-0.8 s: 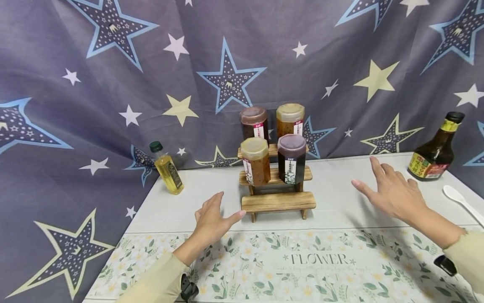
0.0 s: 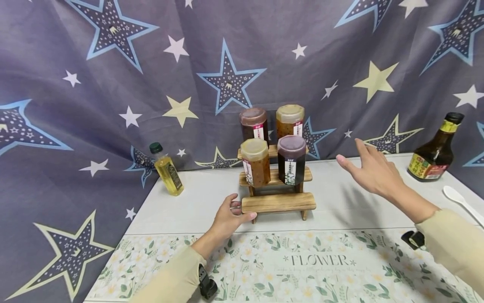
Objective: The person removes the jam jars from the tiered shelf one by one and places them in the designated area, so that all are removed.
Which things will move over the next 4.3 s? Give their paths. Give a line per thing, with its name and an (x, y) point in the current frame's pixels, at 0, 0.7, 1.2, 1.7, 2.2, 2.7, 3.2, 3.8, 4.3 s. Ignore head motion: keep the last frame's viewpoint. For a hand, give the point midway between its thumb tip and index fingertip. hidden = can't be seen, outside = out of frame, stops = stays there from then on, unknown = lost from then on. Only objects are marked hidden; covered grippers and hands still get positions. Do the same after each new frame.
amber jam jar with pale yellow lid: (290, 122) (290, 122) (290, 122) (289, 122) (290, 122) (313, 117) (340, 126) (345, 154) (340, 171)
right hand: (342, 146) (327, 131) (303, 116) (282, 117) (283, 117) (307, 106) (335, 115) (342, 144) (336, 161)

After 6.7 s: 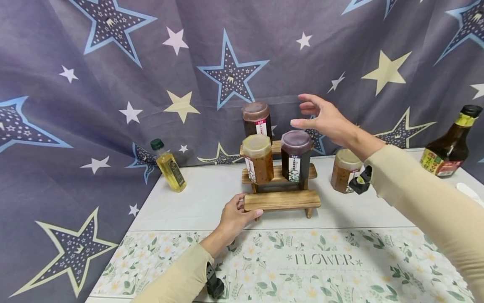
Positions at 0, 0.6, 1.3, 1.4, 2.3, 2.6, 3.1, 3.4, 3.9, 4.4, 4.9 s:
dark red jam jar: (256, 120) (256, 120) (257, 120) (257, 120) (259, 118) (265, 111) (283, 98) (306, 89) (352, 101) (383, 120) (392, 143)
right hand: (290, 109) (263, 106) (247, 112) (247, 114) (246, 116) (251, 103) (270, 88) (296, 78) (345, 90) (378, 107) (384, 131)

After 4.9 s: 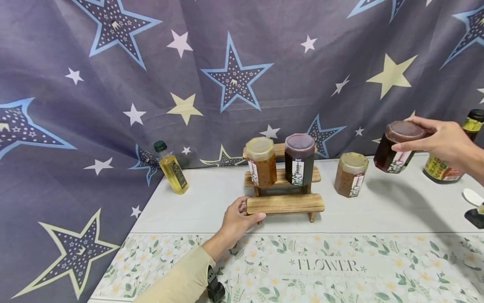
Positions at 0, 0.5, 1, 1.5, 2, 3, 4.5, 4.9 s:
dark red jam jar: (397, 147) (390, 165) (389, 171) (389, 171) (387, 171) (410, 134) stops
dark jam jar with purple lid: (299, 160) (299, 160) (299, 160) (299, 160) (299, 160) (299, 160) (303, 148) (303, 149)
left hand: (253, 204) (252, 204) (253, 204) (253, 204) (253, 204) (253, 204) (260, 194) (259, 195)
right hand: (389, 135) (384, 153) (382, 161) (380, 161) (388, 153) (353, 123) (294, 135) (293, 137)

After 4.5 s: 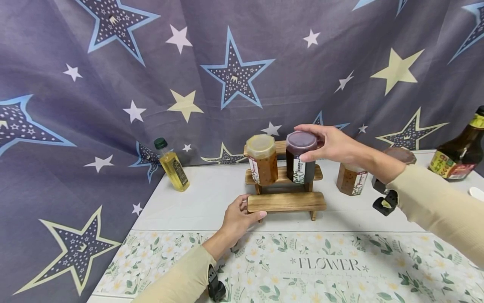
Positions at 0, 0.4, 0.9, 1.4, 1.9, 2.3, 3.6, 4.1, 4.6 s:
dark jam jar with purple lid: (301, 157) (300, 159) (300, 160) (326, 149) (357, 158) (371, 172) (364, 199) (363, 200) (359, 213)
right hand: (291, 143) (290, 145) (289, 146) (314, 134) (346, 143) (358, 159) (358, 183) (359, 183) (371, 171)

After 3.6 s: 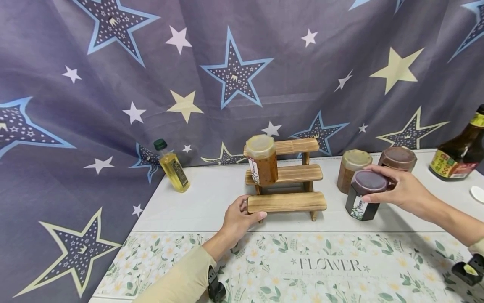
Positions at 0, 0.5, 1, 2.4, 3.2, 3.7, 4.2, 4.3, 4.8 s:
dark jam jar with purple lid: (365, 195) (364, 196) (362, 207) stops
amber jam jar with pale yellow lid: (262, 160) (262, 160) (262, 160) (262, 160) (262, 160) (262, 160) (282, 155) (288, 154) (329, 145)
right hand: (358, 181) (359, 181) (371, 169) (275, 141) (250, 148) (251, 151) (270, 144) (277, 143) (320, 131)

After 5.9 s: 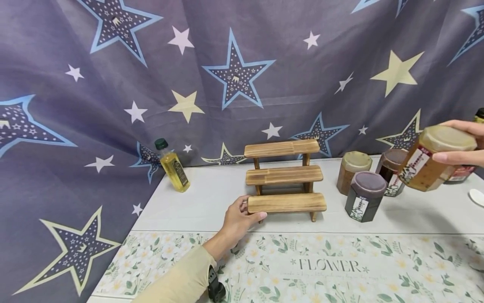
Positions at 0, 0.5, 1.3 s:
amber jam jar with pale yellow lid: (433, 158) (422, 179) (408, 198)
right hand: (425, 141) (412, 164) (404, 181)

